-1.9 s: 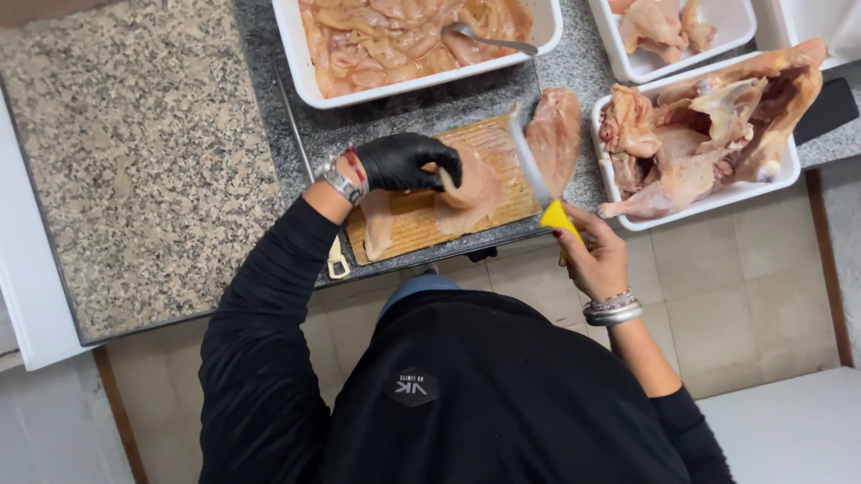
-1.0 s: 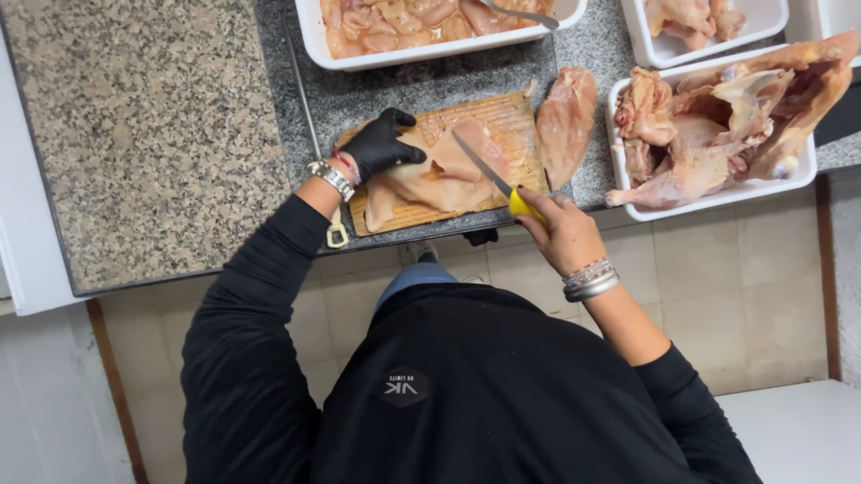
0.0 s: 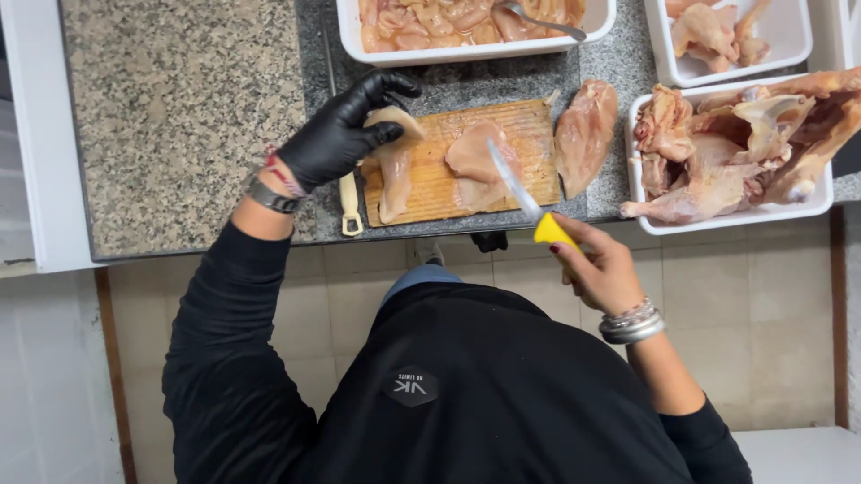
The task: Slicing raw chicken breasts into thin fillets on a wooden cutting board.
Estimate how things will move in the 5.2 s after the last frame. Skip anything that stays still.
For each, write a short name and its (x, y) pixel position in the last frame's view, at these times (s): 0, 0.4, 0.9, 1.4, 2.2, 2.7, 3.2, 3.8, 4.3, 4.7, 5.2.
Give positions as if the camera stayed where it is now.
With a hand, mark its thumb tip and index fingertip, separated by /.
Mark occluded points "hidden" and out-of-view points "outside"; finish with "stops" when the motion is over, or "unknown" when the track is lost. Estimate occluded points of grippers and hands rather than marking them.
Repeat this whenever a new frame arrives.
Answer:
yellow-handled knife: (535, 215) (543, 215) (591, 203) (599, 208) (566, 192) (563, 177) (554, 172) (538, 188) (528, 194) (517, 205) (510, 225)
chicken breast piece: (480, 167) (480, 167) (490, 184) (489, 167) (510, 156) stops
thin chicken fillet: (394, 138) (394, 172) (395, 163) stops
left hand: (401, 132)/(416, 88) (404, 151)/(421, 120) (503, 172)/(482, 144) (530, 125)/(543, 98) (540, 197)/(531, 132) (541, 192)/(541, 132) (544, 190)/(544, 129) (540, 180)/(538, 128) (536, 175)/(529, 124) stops
right hand: (556, 251)/(554, 218) (563, 246)/(560, 217) (607, 237)/(612, 209) (608, 241)/(618, 213) (575, 225)/(582, 201) (572, 207)/(578, 184) (567, 198)/(573, 175) (543, 207)/(551, 183) (532, 211)/(536, 189) (524, 220)/(526, 200) (518, 244)/(522, 226)

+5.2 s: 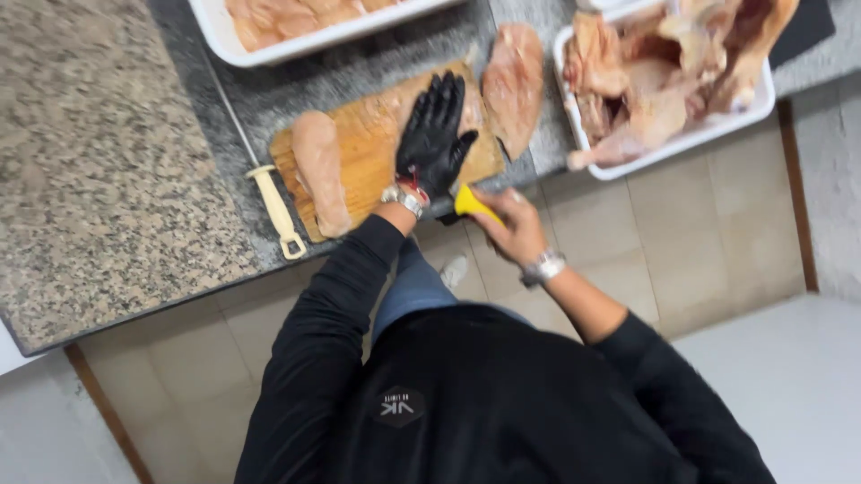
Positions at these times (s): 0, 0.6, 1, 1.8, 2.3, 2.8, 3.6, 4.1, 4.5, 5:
yellow-handled knife: (463, 198) (449, 212) (471, 253) (508, 207) (441, 156) (448, 211) (507, 154) (523, 152) (499, 133) (475, 96)
thin chicken fillet: hidden hidden hidden (412, 132) (364, 114) (352, 106) (315, 132) stops
left hand: (477, 133)/(458, 82) (478, 128)/(460, 79) (454, 88)/(466, 58) (417, 69)/(413, 68) (347, 81)/(335, 64) (337, 68)/(317, 42) (385, 96)/(397, 78) (477, 95)/(447, 36) (485, 132)/(456, 71) (483, 128)/(456, 68)
right hand: (475, 215)/(476, 195) (463, 234)/(462, 214) (493, 277)/(488, 258) (523, 244)/(526, 219) (457, 187)/(458, 158) (466, 241)/(464, 214) (527, 187)/(527, 160) (538, 185)/(541, 159) (511, 163)/(515, 135) (489, 122)/(492, 94)

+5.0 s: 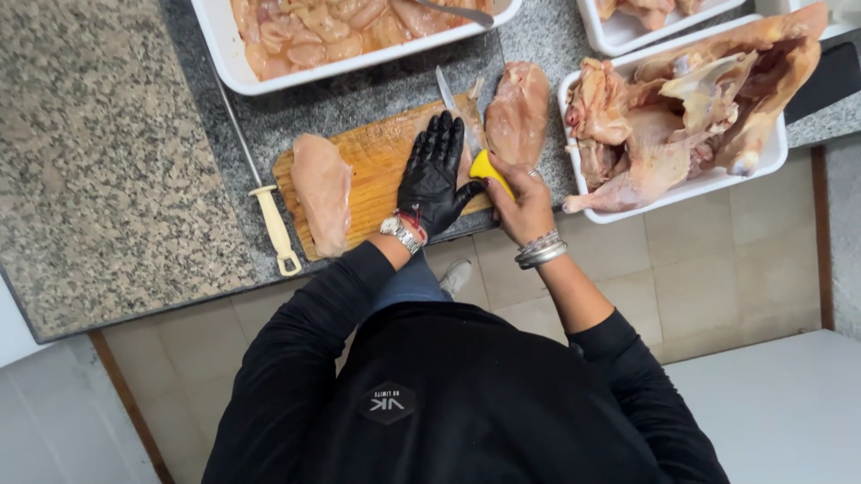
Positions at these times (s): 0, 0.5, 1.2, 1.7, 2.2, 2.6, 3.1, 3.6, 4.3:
yellow-handled knife: (476, 155) (478, 199) (461, 207) (453, 218) (451, 238) (466, 287) (520, 233) (474, 178) (433, 169)
thin chicken fillet: hidden hidden hidden hidden hidden hidden hidden (406, 126) (387, 121)
left hand: (484, 182)/(460, 124) (481, 178)/(459, 122) (473, 172)/(452, 120) (472, 166)/(450, 118) (478, 157)/(451, 111) (468, 130)/(458, 90) (448, 113)/(438, 98) (384, 85)/(387, 80) (379, 87)/(371, 70)
right hand: (490, 180)/(494, 154) (490, 225)/(492, 202) (465, 227)/(468, 204) (457, 236)/(459, 212) (460, 263)/(460, 238) (486, 314)/(482, 287) (530, 269)/(535, 242) (484, 208)/(485, 179) (449, 200)/(446, 172)

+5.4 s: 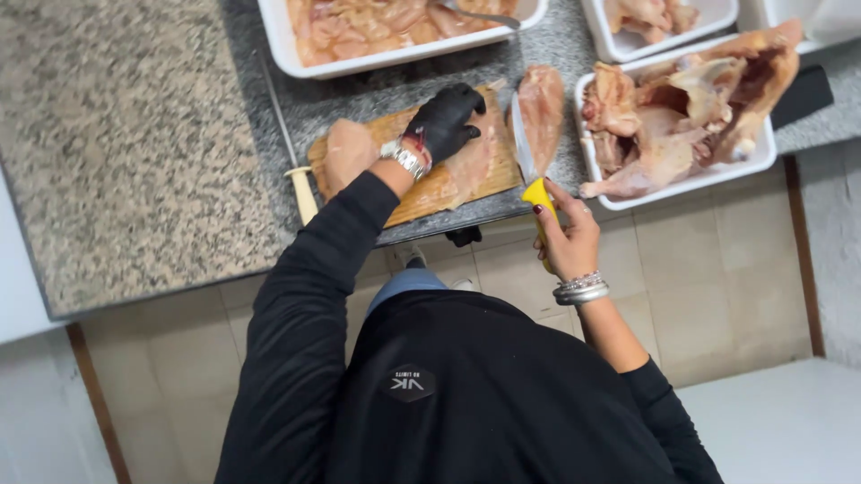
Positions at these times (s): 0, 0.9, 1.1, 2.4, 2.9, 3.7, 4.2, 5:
yellow-handled knife: (530, 180) (536, 190) (538, 191) (555, 196) (538, 194) (535, 172) (577, 193) (530, 169)
chicken breast piece: (470, 159) (465, 111) (474, 103) (509, 115) (474, 157) stops
small chicken scrap: hidden hidden hidden hidden (502, 90) (502, 90) (511, 85) (524, 78)
left hand: (469, 135)/(478, 113) (458, 104)/(446, 78) (468, 111)/(444, 81) (493, 112)/(510, 82) (426, 182)/(424, 166) (474, 147)/(472, 140) (503, 96)/(509, 92) (509, 79)/(522, 70)
right hand: (540, 212)/(545, 185) (550, 217)/(552, 191) (553, 219)/(555, 192) (564, 230)/(570, 201) (541, 226)/(553, 194) (557, 203)/(543, 181) (587, 238)/(592, 199) (547, 208)/(541, 175)

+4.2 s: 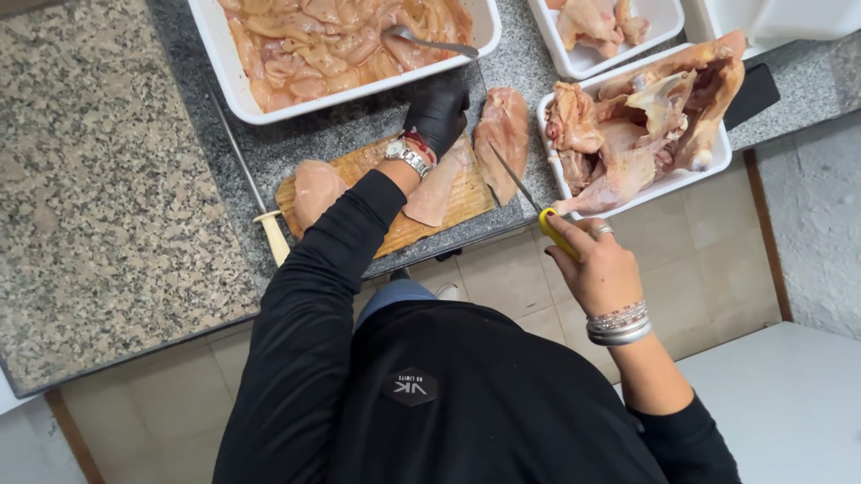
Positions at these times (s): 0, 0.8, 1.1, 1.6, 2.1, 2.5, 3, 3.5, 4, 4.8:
yellow-handled knife: (538, 210) (490, 190) (512, 206) (491, 231) (492, 241) (493, 242) (497, 237) (495, 236) (478, 228) (461, 211)
chicken breast piece: (437, 186) (437, 186) (437, 186) (437, 186) (427, 182) (432, 174) (423, 171) (431, 174) stops
small chicken scrap: (463, 103) (474, 94) (452, 87) (459, 96) stops
left hand: (456, 113)/(462, 109) (461, 94)/(472, 85) (456, 102)/(467, 87) (438, 211)/(436, 163) (440, 185)/(405, 173) (415, 157)/(407, 142) (441, 224)/(445, 198) (446, 238)/(442, 215) (431, 195)/(378, 160) (445, 187)/(404, 158)
right hand: (552, 253)/(552, 215) (511, 226)/(501, 195) (525, 247)/(525, 212) (504, 260)/(504, 233) (499, 271)/(501, 242) (501, 271)/(501, 243) (506, 266)/(506, 238) (505, 264)/(504, 236) (495, 250)/(490, 229) (479, 229)/(471, 208)

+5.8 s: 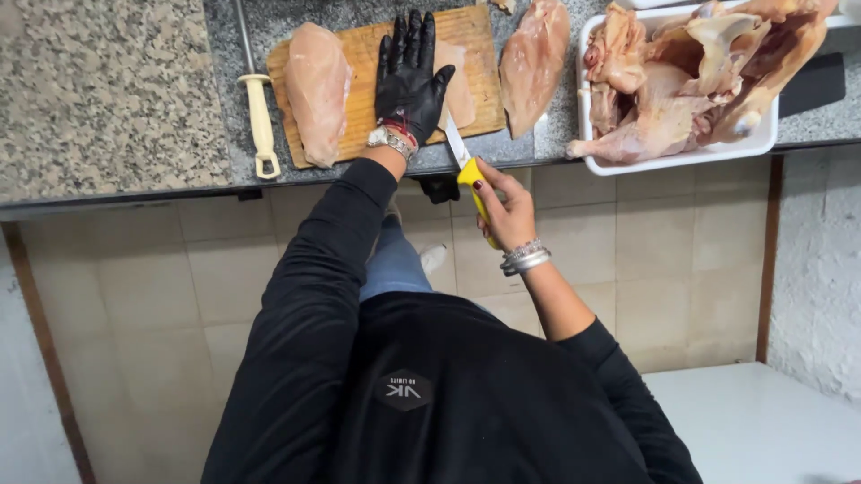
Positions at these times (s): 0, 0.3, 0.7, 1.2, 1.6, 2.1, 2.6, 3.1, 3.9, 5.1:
yellow-handled knife: (464, 161) (462, 180) (470, 216) (470, 115) (454, 90) (457, 102) (455, 103) (451, 102) (437, 92) (489, 119)
left hand: (448, 75)/(428, 24) (449, 66)/(430, 13) (445, 75)/(474, 35) (428, 94)/(419, 86) (388, 68)/(419, 57) (421, 50)/(406, 39) (417, 29)/(400, 39) (406, 33)/(400, 37) (407, 33)/(398, 33) (400, 91)/(392, 82)
right hand: (479, 190)/(475, 170) (475, 205)/(472, 184) (486, 244)/(482, 221) (485, 144)/(486, 117) (464, 119)/(466, 88) (468, 133)/(470, 102) (467, 136)/(467, 106) (464, 136)/(464, 103) (449, 127)/(453, 94) (504, 148)/(504, 117)

